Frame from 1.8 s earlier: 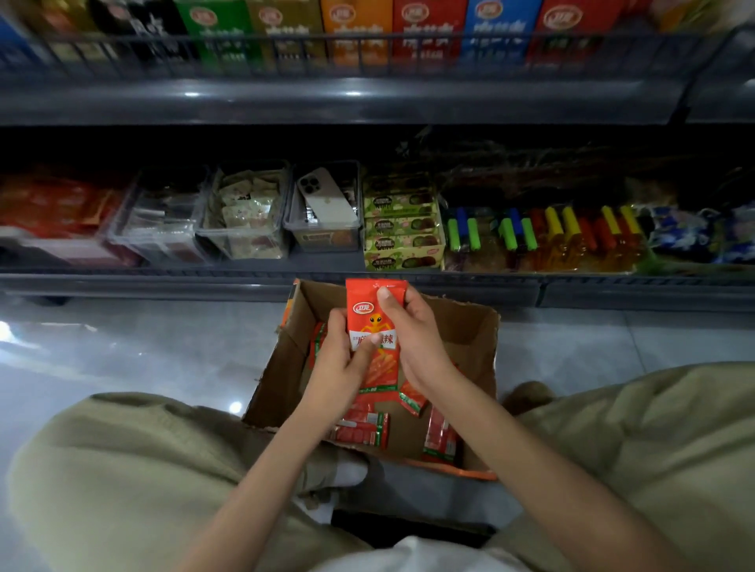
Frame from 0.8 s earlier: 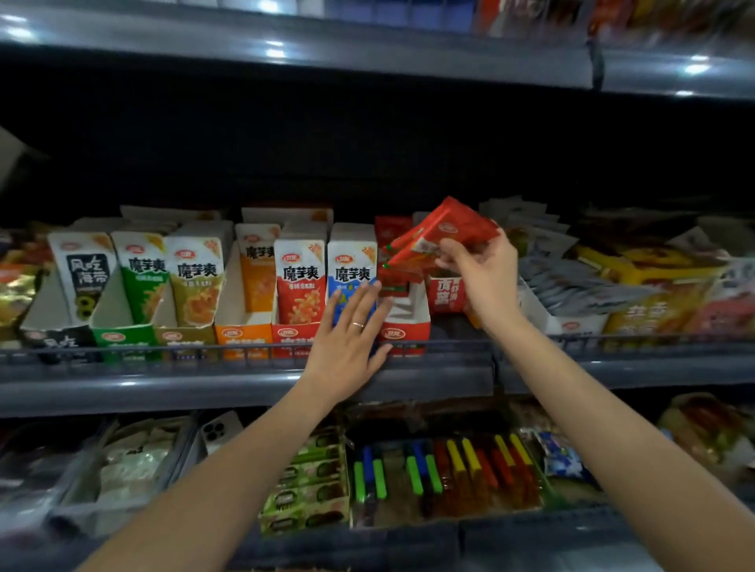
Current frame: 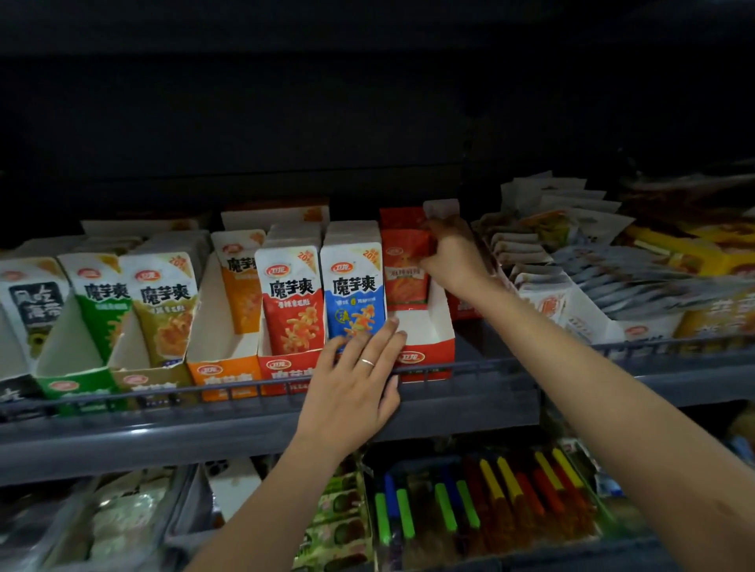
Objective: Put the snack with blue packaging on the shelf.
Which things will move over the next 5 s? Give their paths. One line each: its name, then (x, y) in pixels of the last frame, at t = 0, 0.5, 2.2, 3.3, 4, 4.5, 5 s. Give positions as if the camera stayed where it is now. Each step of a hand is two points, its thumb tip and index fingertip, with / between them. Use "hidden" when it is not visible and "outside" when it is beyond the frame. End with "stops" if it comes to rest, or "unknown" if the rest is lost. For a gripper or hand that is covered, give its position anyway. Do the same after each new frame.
left hand: (393, 370)/(394, 328) (393, 371)/(394, 329) (374, 433)/(389, 377) outside outside outside outside
right hand: (417, 251)/(420, 220) (417, 265)/(405, 264) (445, 355)/(420, 369) outside outside outside outside

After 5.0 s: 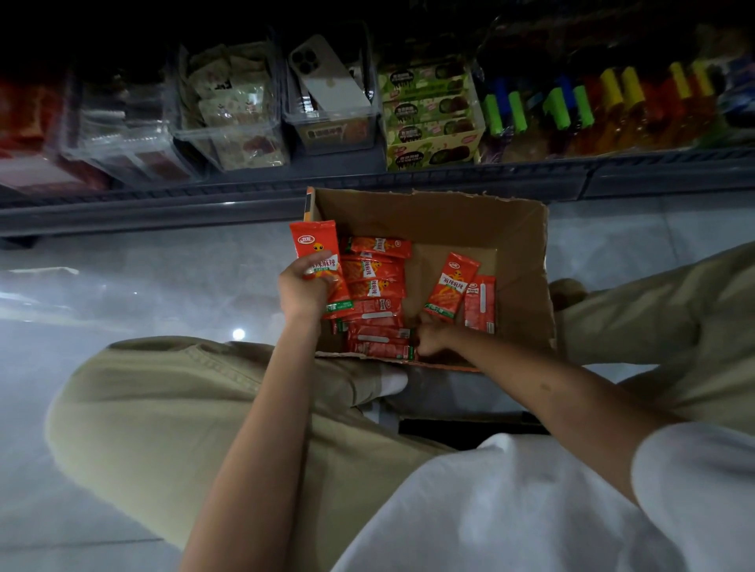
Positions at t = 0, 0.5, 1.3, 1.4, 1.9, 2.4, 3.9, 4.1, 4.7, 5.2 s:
red snack packet: (383, 349) (382, 340) (380, 265) (386, 269) (462, 249) (613, 114) outside outside outside outside
left hand: (329, 273)/(327, 249) (316, 272)/(326, 258) (378, 275)/(379, 263) (381, 276)/(381, 261) (452, 253)/(438, 221) (594, 178)/(558, 144) outside outside outside outside
right hand: (406, 350)/(409, 321) (412, 332)/(408, 337) (401, 322)/(378, 328) (407, 300)/(390, 285) (460, 212)/(472, 193) (594, 108)/(603, 88) outside outside outside outside

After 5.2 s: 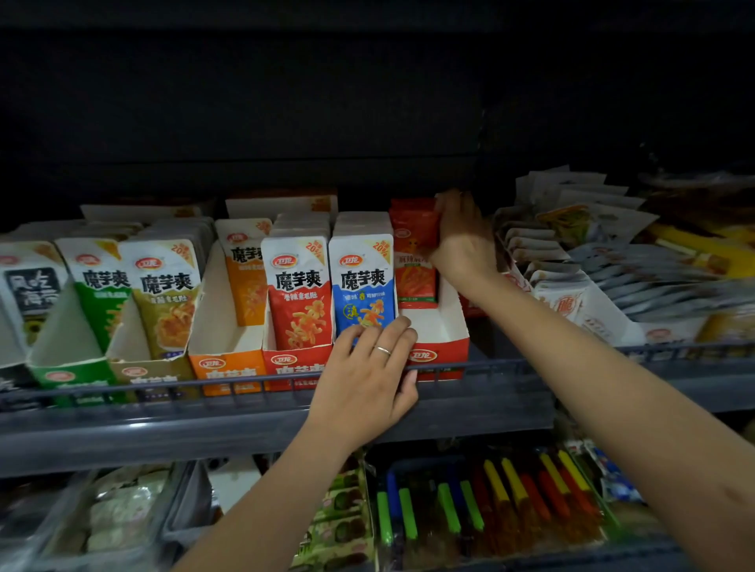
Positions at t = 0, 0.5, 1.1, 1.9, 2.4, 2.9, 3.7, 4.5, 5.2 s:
left hand: (412, 364)/(402, 331) (411, 364)/(402, 330) (409, 365)/(400, 331) outside outside outside outside outside outside
right hand: (425, 247)/(442, 202) (426, 258)/(406, 253) (432, 263)/(401, 255) outside outside outside outside outside outside

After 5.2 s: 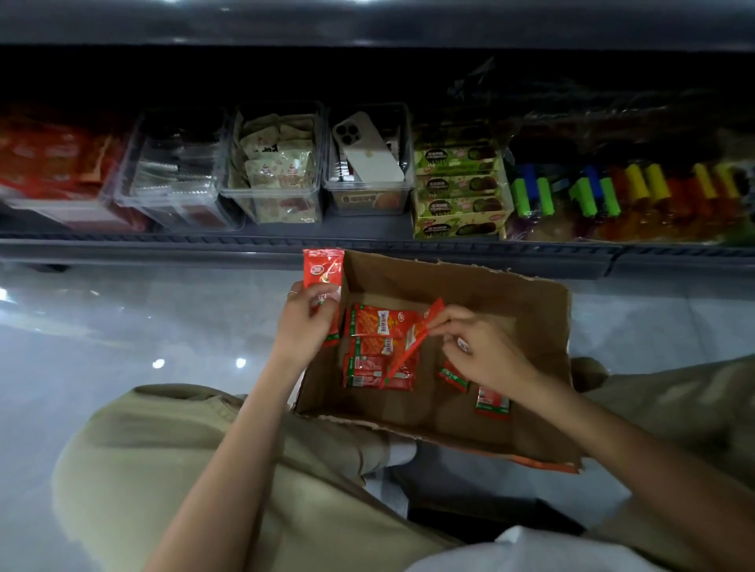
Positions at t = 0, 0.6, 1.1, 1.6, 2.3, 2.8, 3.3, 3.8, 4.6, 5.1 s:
red snack packet: (323, 289) (437, 296) hidden hidden hidden hidden hidden hidden hidden hidden
red snack packet: (413, 341) (413, 364) (501, 328) (646, 194) outside outside outside outside outside outside
left hand: (333, 291)/(338, 284) (443, 366)/(436, 341) (536, 348)/(517, 283) (730, 202)/(704, 169) outside outside outside outside outside outside
right hand: (439, 336)/(422, 335) (481, 347)/(463, 353) (545, 300)/(555, 279) outside unknown

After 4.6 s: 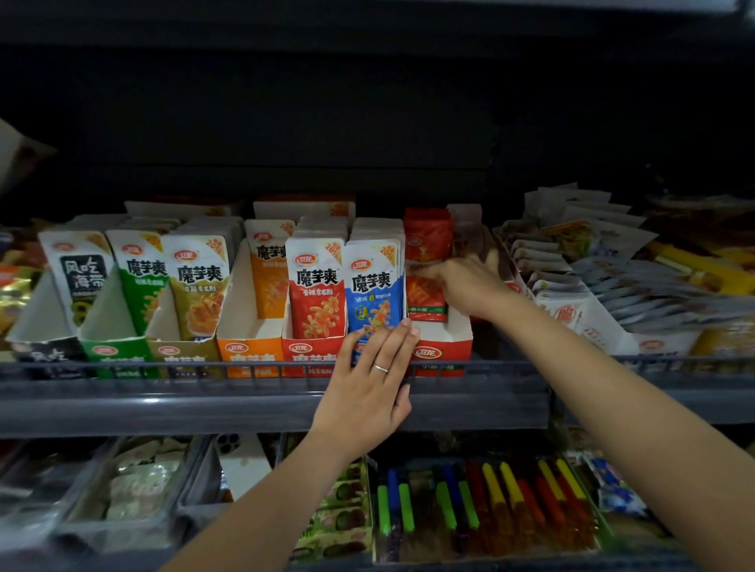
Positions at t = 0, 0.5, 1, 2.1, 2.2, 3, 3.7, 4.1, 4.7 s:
left hand: (402, 383)/(403, 326) (401, 383)/(402, 327) (352, 442)/(368, 392) outside outside outside outside outside outside
right hand: (430, 281)/(407, 265) (444, 287)/(415, 278) (425, 379)/(398, 391) outside outside outside outside outside outside

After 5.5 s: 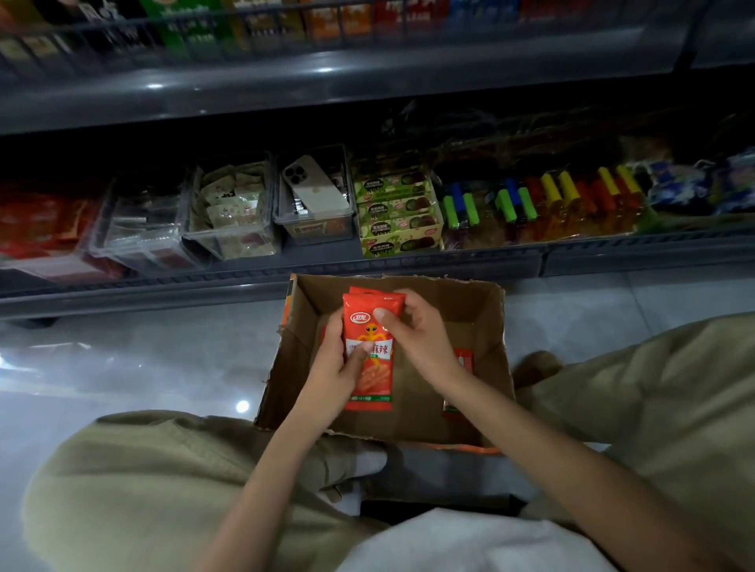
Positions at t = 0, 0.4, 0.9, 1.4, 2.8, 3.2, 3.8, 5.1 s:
red snack packet: (369, 350) (445, 288) outside outside outside outside outside hidden
left hand: (369, 338)/(358, 306) (419, 323)/(399, 305) (516, 120)/(469, 91) outside (518, 10)/outside (518, 11)/outside (516, 13)/outside (311, 360)/(322, 350)
right hand: (374, 312)/(378, 302) (429, 262)/(428, 254) (507, 105)/(530, 82) outside outside outside outside (416, 402)/(427, 401)

